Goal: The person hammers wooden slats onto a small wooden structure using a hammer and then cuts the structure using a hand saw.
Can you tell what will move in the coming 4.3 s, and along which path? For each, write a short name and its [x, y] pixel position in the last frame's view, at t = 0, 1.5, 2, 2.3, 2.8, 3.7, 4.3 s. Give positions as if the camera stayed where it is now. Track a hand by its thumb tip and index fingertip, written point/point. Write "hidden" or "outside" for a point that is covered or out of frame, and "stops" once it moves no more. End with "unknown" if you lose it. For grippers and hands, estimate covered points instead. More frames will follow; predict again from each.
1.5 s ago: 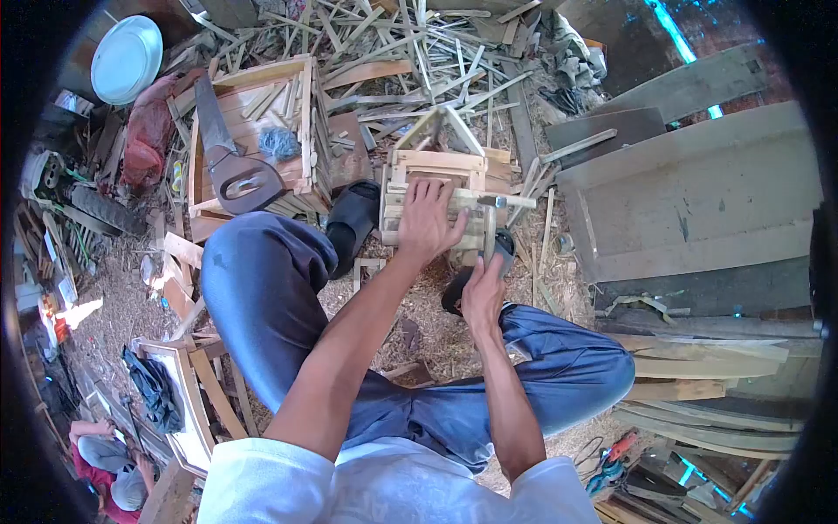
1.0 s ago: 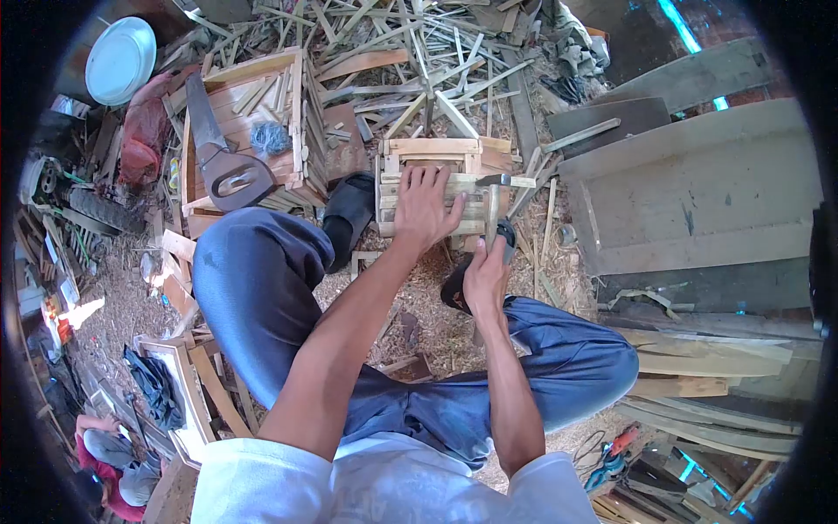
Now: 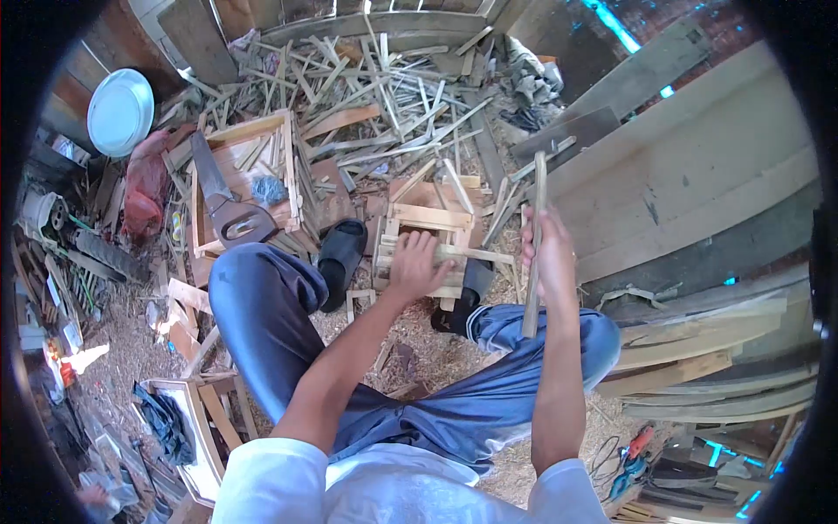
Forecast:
hammer with wooden handle: [538, 223] [484, 239] [470, 224] [470, 207] [453, 215] [451, 214] [466, 211]
small house-shaped wooden slat structure: [427, 238] [428, 221] [427, 216] stops
left hand: [451, 261]/[437, 240] [440, 215]/[422, 203] [421, 207]/[409, 178] stops
right hand: [544, 209]/[524, 209] [479, 238]/[475, 247] [465, 227]/[460, 239] [459, 214]/[454, 227] [444, 222]/[440, 234] [445, 218]/[439, 233] [454, 216]/[449, 226]

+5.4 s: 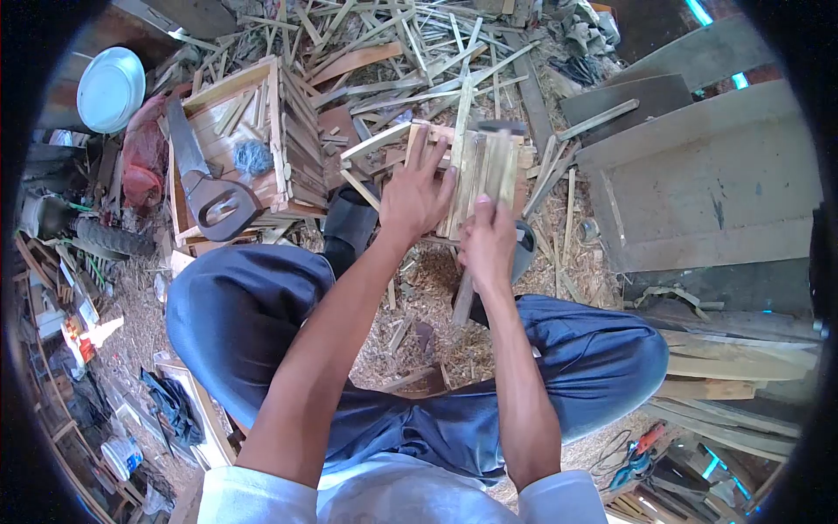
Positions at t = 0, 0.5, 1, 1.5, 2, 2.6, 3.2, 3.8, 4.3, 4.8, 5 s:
hammer with wooden handle: [492, 185] [532, 180] [506, 188] [495, 189] [499, 187] [506, 182] [497, 175] [490, 176] [500, 172] [485, 181] [491, 173]
right hand: [483, 194]/[474, 212] [514, 189]/[528, 180] [484, 204]/[498, 192] [485, 209]/[507, 184] [488, 208]/[512, 180] [492, 205]/[521, 178] [488, 212]/[504, 191] [480, 213]/[489, 219] stops

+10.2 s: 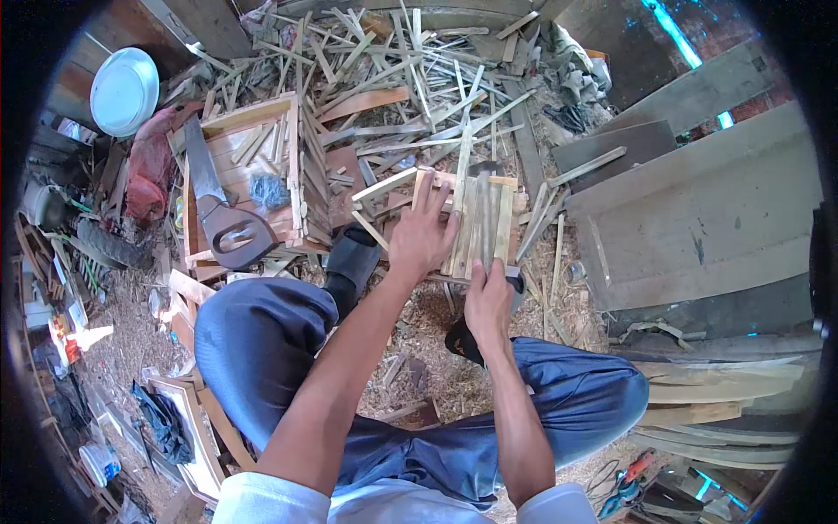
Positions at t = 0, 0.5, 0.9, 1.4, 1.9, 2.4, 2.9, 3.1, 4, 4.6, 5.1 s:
hammer with wooden handle: [486, 225] [489, 222] [480, 231] [493, 220] [478, 226] [498, 219] [489, 229] [492, 222] [489, 228] [494, 229] [506, 227]
right hand: [478, 261]/[485, 269] [478, 257]/[483, 268] [476, 259]/[485, 266] [479, 258]/[487, 265] [476, 254]/[483, 260] [483, 253]/[487, 264] [474, 256]/[478, 265] [469, 257]/[472, 269] [479, 262]/[482, 264] [483, 268]/[492, 259] [488, 263]/[499, 254]

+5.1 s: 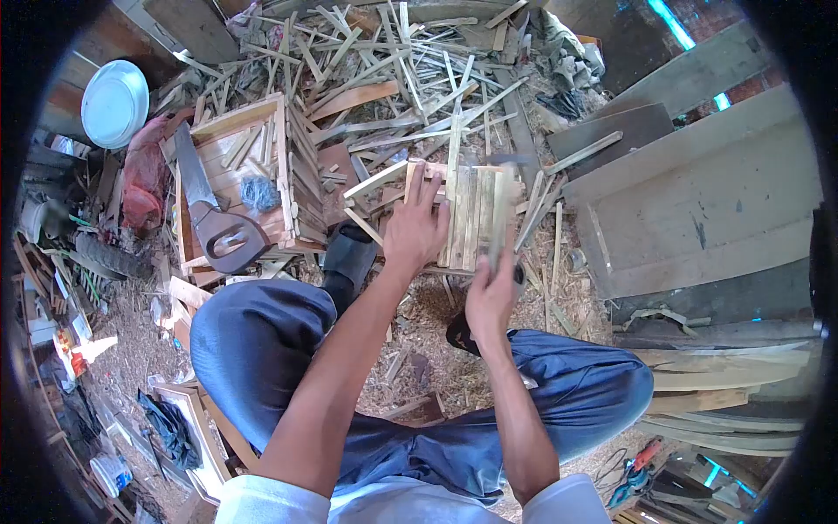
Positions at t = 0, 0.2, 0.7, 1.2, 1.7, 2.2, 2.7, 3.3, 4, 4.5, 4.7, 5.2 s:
hammer with wooden handle: [500, 217] [498, 215] [483, 221] [500, 216] [486, 218] [493, 215] [473, 224] [489, 217] [489, 214] [473, 221] [493, 215] [472, 220]
right hand: [483, 255]/[495, 245] [488, 252]/[502, 236] [478, 254]/[492, 242] [482, 254]/[496, 243] [475, 255]/[492, 244] [473, 249]/[475, 247] [471, 272]/[472, 278] [479, 266]/[483, 269] [477, 265]/[475, 275] [474, 264]/[476, 279] [478, 265]/[475, 276] [476, 266]/[484, 275]

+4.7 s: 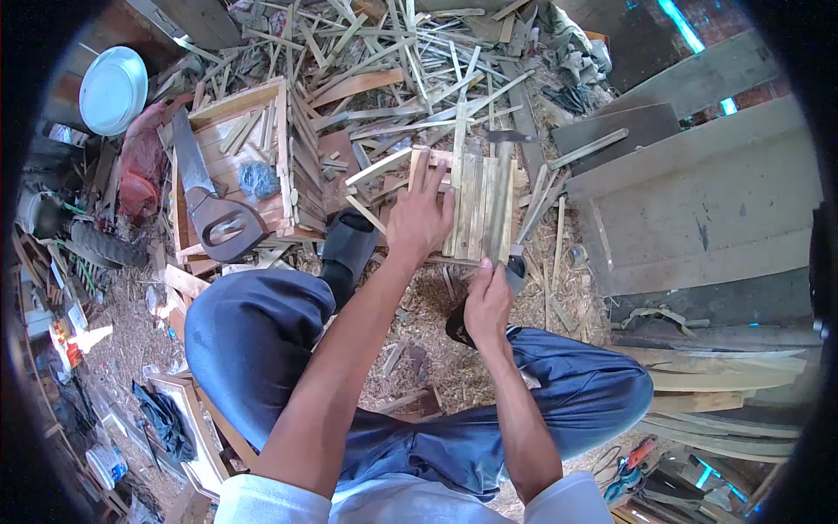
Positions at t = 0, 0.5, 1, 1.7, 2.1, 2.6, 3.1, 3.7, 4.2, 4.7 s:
hammer with wooden handle: [499, 207] [477, 211] [494, 206] [496, 209] [479, 215] [501, 213] [489, 213] [477, 215] [477, 213] [508, 198]
right hand: [482, 257]/[479, 269] [480, 259]/[487, 269] [487, 259]/[492, 263] [486, 259]/[490, 262] [483, 262]/[484, 269] [484, 262]/[486, 266] [477, 262]/[478, 269] [472, 263]/[470, 273] [475, 260]/[475, 271] [494, 253]/[494, 260]

